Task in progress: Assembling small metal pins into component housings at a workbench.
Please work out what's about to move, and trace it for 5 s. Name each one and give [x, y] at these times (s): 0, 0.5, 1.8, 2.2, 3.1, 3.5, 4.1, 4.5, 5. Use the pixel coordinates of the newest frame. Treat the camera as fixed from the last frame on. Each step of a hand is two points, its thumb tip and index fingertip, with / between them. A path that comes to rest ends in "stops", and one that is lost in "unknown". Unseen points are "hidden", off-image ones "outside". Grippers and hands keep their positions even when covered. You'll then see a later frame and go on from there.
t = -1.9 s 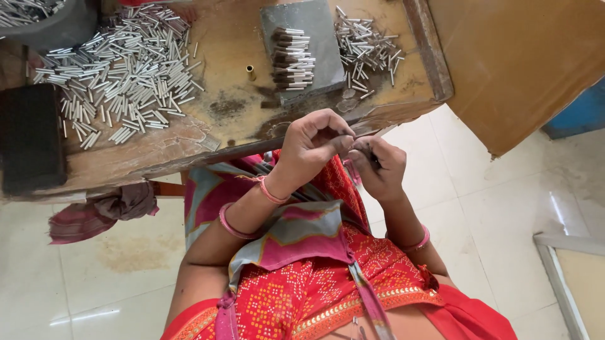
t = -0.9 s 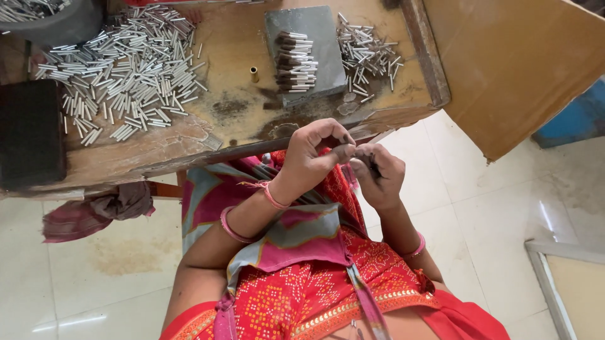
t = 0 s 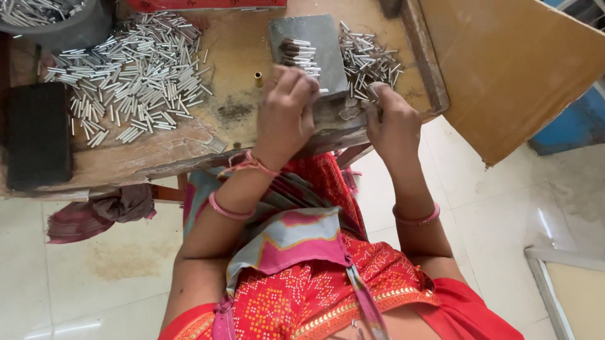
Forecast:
thin black poking tool: [372, 133] [371, 97] [387, 154] [379, 166] [375, 172] [392, 119] [386, 112] [379, 139] [372, 155]
metal ferrule with bristles: hidden [352, 92] [361, 136] [361, 144] [357, 149] [319, 107] hidden hidden hidden
metal ferrule with bristles: hidden hidden [368, 107] [368, 107] [368, 107] [368, 107] [367, 108] [356, 99] [346, 122]
left hand: [312, 95]/[315, 90] [329, 80]/[337, 71] [348, 129]/[350, 123] [356, 141]/[355, 139] [357, 147]/[350, 142] [319, 110]/[316, 106] [355, 118]/[357, 105] [348, 101]/[352, 93] [346, 127]/[347, 123]
right hand: [367, 102]/[370, 96] [360, 95]/[371, 89] [367, 143]/[366, 138] [363, 150]/[370, 150] [361, 156]/[363, 155] [381, 107]/[383, 106] [371, 110]/[375, 108] [368, 117]/[361, 101] [357, 137]/[356, 112]

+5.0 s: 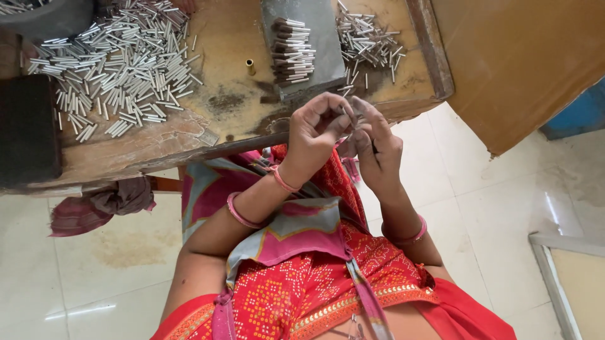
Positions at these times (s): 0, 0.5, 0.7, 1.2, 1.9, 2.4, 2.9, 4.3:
thin black poking tool: [374, 147] [376, 156] [375, 158] [369, 171] [372, 162] [367, 109] [389, 106] [379, 157]
metal ferrule with bristles: [346, 113] [354, 140] [352, 143] [347, 142] [352, 146] [294, 53] hidden hidden
metal ferrule with bristles: hidden hidden hidden hidden hidden [352, 93] [364, 83] [357, 137]
left hand: [347, 118]/[348, 114] [348, 142]/[353, 135] [348, 138]/[347, 135] [346, 139]/[345, 137] [350, 143]/[342, 134] [297, 58]/[294, 52] [360, 83]/[358, 77] [349, 137]/[349, 133]
right hand: [359, 129]/[358, 103] [356, 145]/[357, 145] [355, 149]/[359, 149] [349, 158]/[350, 154] [353, 148]/[355, 146] [353, 98]/[357, 97] [365, 93]/[372, 87] [359, 145]/[365, 144]

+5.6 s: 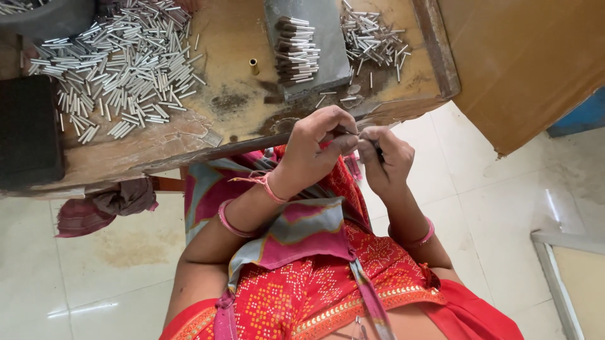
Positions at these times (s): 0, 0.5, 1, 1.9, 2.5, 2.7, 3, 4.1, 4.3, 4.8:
thin black poking tool: [379, 153] [377, 153] [374, 154] [381, 156] [381, 161] [380, 166] [381, 170] [378, 159] [386, 103] [382, 110]
metal ferrule with bristles: [355, 136] [301, 50] hidden hidden hidden hidden hidden hidden hidden hidden
metal ferrule with bristles: hidden [354, 98] [350, 107] [356, 135] [363, 144] [359, 153] [351, 143] [356, 143] [326, 82] hidden
left hand: [351, 138]/[348, 128] [296, 52]/[298, 46] [348, 101]/[346, 101] [350, 135]/[351, 129] [358, 144]/[356, 138] [359, 148]/[359, 145] [352, 137]/[351, 137] [353, 141]/[349, 133] [314, 85]/[318, 82] [344, 100]/[342, 88]
right hand: [362, 136]/[364, 136] [357, 102]/[362, 97] [363, 122]/[353, 105] [362, 142]/[360, 136] [366, 146]/[367, 146] [364, 153]/[364, 153] [362, 158]/[365, 156] [362, 141]/[363, 143] [374, 88]/[378, 88] [361, 105]/[367, 102]

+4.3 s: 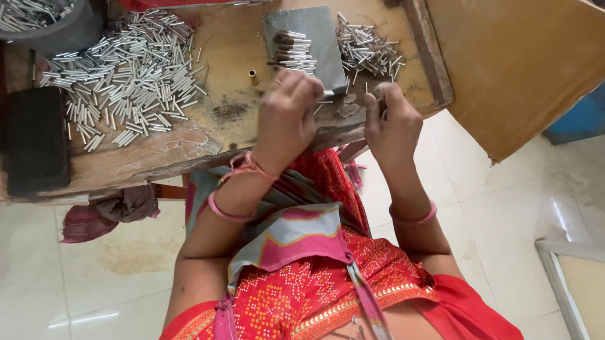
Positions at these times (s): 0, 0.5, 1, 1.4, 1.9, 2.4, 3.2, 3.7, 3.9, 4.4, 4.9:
thin black poking tool: [383, 111] [379, 119] [379, 135] [378, 149] [378, 165] [376, 172] [410, 106] [381, 113] [383, 110] [372, 134] [388, 153]
metal ferrule with bristles: hidden [354, 109] [345, 123] [341, 129] [358, 148] [357, 141] [339, 98] hidden hidden hidden hidden
metal ferrule with bristles: hidden hidden hidden hidden hidden hidden hidden [362, 101] [363, 96] [348, 105] [369, 136]
left hand: [314, 95]/[318, 92] [343, 109]/[341, 98] [339, 117]/[337, 114] [339, 130]/[340, 123] [351, 143]/[351, 143] [356, 145]/[354, 138] [332, 101]/[331, 95] [348, 119]/[352, 111] [350, 109]/[358, 90] [344, 99]/[343, 96] [356, 137]/[363, 131]
right hand: [371, 97]/[375, 98] [360, 114]/[365, 111] [357, 138]/[352, 112] [359, 148]/[355, 125] [359, 155]/[364, 154] [359, 161]/[360, 158] [400, 90]/[402, 97] [363, 110]/[371, 105] [366, 106]/[367, 101] [361, 117]/[352, 92] [368, 140]/[368, 135]

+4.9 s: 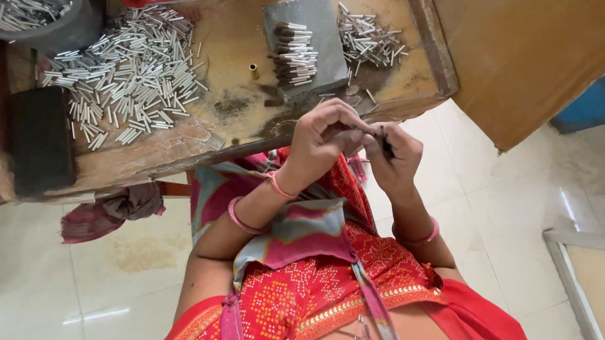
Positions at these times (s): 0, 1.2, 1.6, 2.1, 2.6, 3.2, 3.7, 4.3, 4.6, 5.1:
thin black poking tool: [387, 148] [382, 118] [382, 121] [378, 141] [372, 163] [378, 158] [377, 158] [369, 175] [372, 166] [375, 161]
metal ferrule with bristles: [367, 132] [308, 60] hidden hidden hidden hidden hidden hidden hidden hidden
metal ferrule with bristles: [371, 95] [374, 101] [370, 115] [344, 112] [341, 131] [354, 140] [354, 138] [343, 142] [351, 150] [352, 144]
left hand: [353, 133]/[360, 127] [305, 69]/[307, 60] [364, 127]/[367, 107] [339, 109]/[341, 105] [343, 135]/[345, 130] [344, 143]/[348, 138] [347, 141]/[347, 136] [342, 143]/[339, 144] [349, 149]/[344, 145] [347, 143]/[344, 136]
right hand: [366, 136]/[365, 131] [375, 107]/[382, 104] [371, 116]/[365, 114] [363, 132]/[352, 111] [357, 145]/[354, 117] [356, 147]/[360, 148] [358, 147]/[360, 146] [350, 165]/[352, 161] [352, 155]/[356, 153] [355, 147]/[358, 146]

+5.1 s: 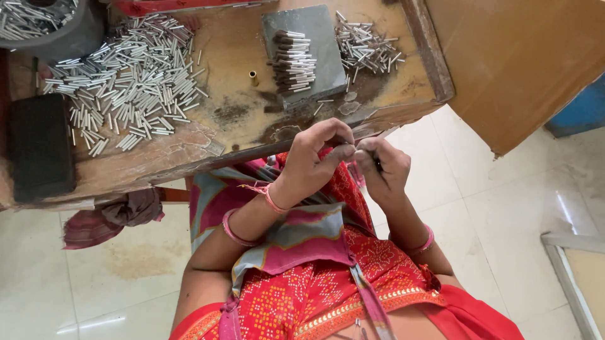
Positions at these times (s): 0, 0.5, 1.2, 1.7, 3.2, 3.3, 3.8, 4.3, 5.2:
thin black poking tool: [377, 163] hidden hidden [377, 154] [381, 168] [381, 168] [383, 118] [400, 49] [400, 49]
metal ferrule with bristles: [354, 147] [296, 57] hidden hidden hidden hidden hidden hidden hidden
metal ferrule with bristles: hidden [364, 74] [355, 92] [344, 117] [363, 149] [361, 150] [335, 100] hidden hidden
stack of bristled ferrules: [294, 62] [294, 62] [294, 62] [294, 62] [294, 62] [294, 62] [294, 62] [297, 55] [295, 46]
left hand: [349, 146]/[347, 139] [294, 59]/[295, 55] [348, 81]/[349, 79] [351, 124]/[348, 119] [359, 148]/[350, 143] [359, 146]/[351, 142] [329, 100]/[325, 96] [289, 4]/[291, 10] [301, 16]/outside
right hand: [357, 149]/[360, 148] [359, 79]/[369, 80] [373, 108]/[362, 90] [360, 134]/[359, 105] [364, 154]/[366, 153] [364, 155]/[365, 154] [370, 97]/[371, 99] [308, 34]/[306, 1] [340, 48]/[326, 41]

